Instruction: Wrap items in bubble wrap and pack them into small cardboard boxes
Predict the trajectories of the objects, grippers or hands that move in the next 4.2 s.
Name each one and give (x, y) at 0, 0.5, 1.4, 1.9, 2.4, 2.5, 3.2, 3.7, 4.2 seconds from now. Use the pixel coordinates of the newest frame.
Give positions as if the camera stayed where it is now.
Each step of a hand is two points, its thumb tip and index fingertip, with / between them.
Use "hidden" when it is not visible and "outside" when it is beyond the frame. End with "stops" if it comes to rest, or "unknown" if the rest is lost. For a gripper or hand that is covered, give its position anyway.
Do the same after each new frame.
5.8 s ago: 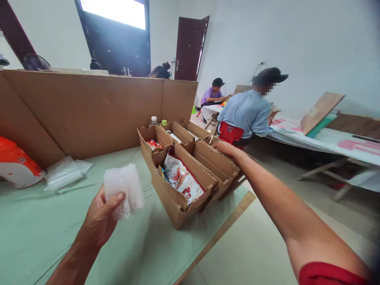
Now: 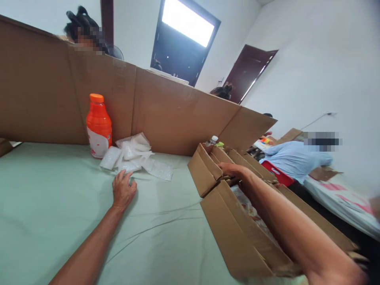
long bubble wrap strip: (110, 158) (110, 158) (110, 158) (110, 158) (110, 158) (110, 158) (110, 158) (111, 156) (124, 234)
folded bubble wrap sheet: hidden hidden (139, 145) (169, 156) stops
left hand: (132, 180)/(133, 173) (131, 180)/(133, 173) (131, 179)/(133, 172) (131, 179)/(134, 171) (131, 179)/(133, 172) (131, 179)/(133, 172) (129, 177)/(130, 169) (115, 155)/(110, 153) outside

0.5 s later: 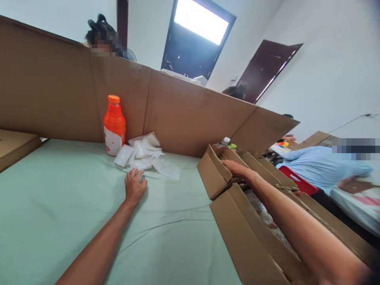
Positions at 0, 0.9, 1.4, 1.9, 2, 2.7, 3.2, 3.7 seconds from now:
long bubble wrap strip: (123, 155) (123, 155) (123, 155) (123, 155) (123, 155) (123, 155) (124, 155) (134, 230)
folded bubble wrap sheet: hidden (150, 144) (178, 156) stops
left hand: (142, 179)/(143, 172) (142, 178)/(144, 170) (142, 177)/(144, 170) (142, 178)/(143, 171) (142, 178)/(143, 171) (139, 175)/(141, 168) (128, 153)/(123, 152) outside

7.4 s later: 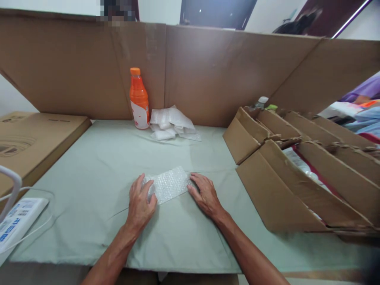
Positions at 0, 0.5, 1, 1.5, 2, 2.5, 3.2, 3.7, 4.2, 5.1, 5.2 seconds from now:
long bubble wrap strip: (168, 185) (167, 195) (148, 175) (151, 176) (150, 177) (149, 178) (130, 174) (143, 113) (119, 133) (129, 150) (131, 151)
folded bubble wrap sheet: (181, 120) (181, 120) (181, 120) (170, 115) (196, 103) (177, 153) (164, 120) stops
left hand: (149, 193)/(153, 182) (143, 194)/(149, 180) (136, 160)/(139, 154) (138, 162)/(141, 156) (137, 162)/(140, 157) (137, 162)/(141, 156) (117, 152)/(117, 150) (121, 151)/(121, 147) unknown
right hand: (188, 186)/(186, 179) (190, 178)/(187, 178) (169, 139)/(166, 136) (174, 118)/(171, 110) (198, 90)/(200, 83) (192, 131)/(193, 130) (134, 155)/(134, 155) (145, 102)/(149, 105) (127, 118)/(134, 122) (151, 145)/(152, 146) (150, 149)/(151, 149)

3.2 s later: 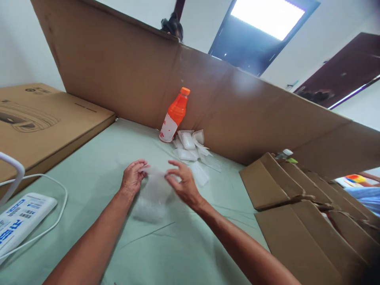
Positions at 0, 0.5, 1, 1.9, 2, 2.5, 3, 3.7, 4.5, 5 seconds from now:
long bubble wrap strip: (153, 194) (184, 133) (158, 148) (156, 165) (158, 167) (177, 211) (186, 241) (177, 238) (177, 237) (184, 246)
small cardboard box with snack packets: (309, 245) (309, 245) (309, 245) (309, 245) (309, 245) (309, 245) (309, 245) (340, 277) outside (277, 262)
right hand: (167, 176)/(166, 176) (197, 126)/(196, 129) (178, 138)/(179, 142) (175, 164)/(175, 165) (176, 169)/(175, 169) (185, 209)/(187, 210) (201, 268)/(200, 266) outside outside outside

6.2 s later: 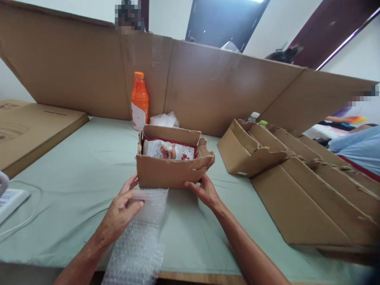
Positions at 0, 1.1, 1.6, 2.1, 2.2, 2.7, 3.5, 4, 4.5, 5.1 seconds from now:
long bubble wrap strip: (141, 236) (210, 274) (148, 276) (160, 269) (157, 269) (163, 243) (164, 226) (166, 229) (165, 234) (160, 242)
left hand: (144, 199)/(147, 199) (154, 217)/(159, 216) (141, 226)/(150, 224) (152, 221)/(164, 213) (137, 226)/(156, 215) (143, 252)/(152, 220) (149, 241)/(155, 226) (149, 240)/(156, 226) (148, 239)/(156, 224) (153, 255)/(145, 211)
right hand: (185, 181)/(188, 173) outside unknown

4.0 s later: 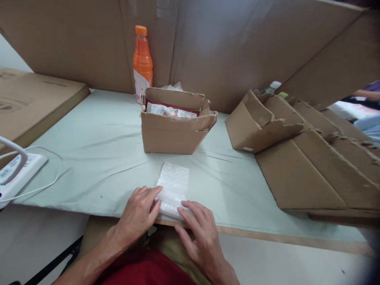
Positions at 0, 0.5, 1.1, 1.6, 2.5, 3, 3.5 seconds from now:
long bubble wrap strip: (172, 190) (171, 194) (167, 199) (175, 204) (159, 176) (152, 162) (162, 167)
small cardboard box with snack packets: (175, 123) (175, 123) (175, 123) (175, 123) (169, 170) (170, 166) (170, 165)
left hand: (157, 198)/(163, 188) (157, 197)/(163, 186) (161, 208)/(153, 176) (163, 199)/(162, 173) (133, 199)/(148, 202) (135, 196)/(148, 200) (120, 182)/(104, 156)
right hand: (183, 217)/(178, 207) (183, 214)/(181, 202) (173, 211)/(169, 203) (181, 206)/(178, 203) unknown

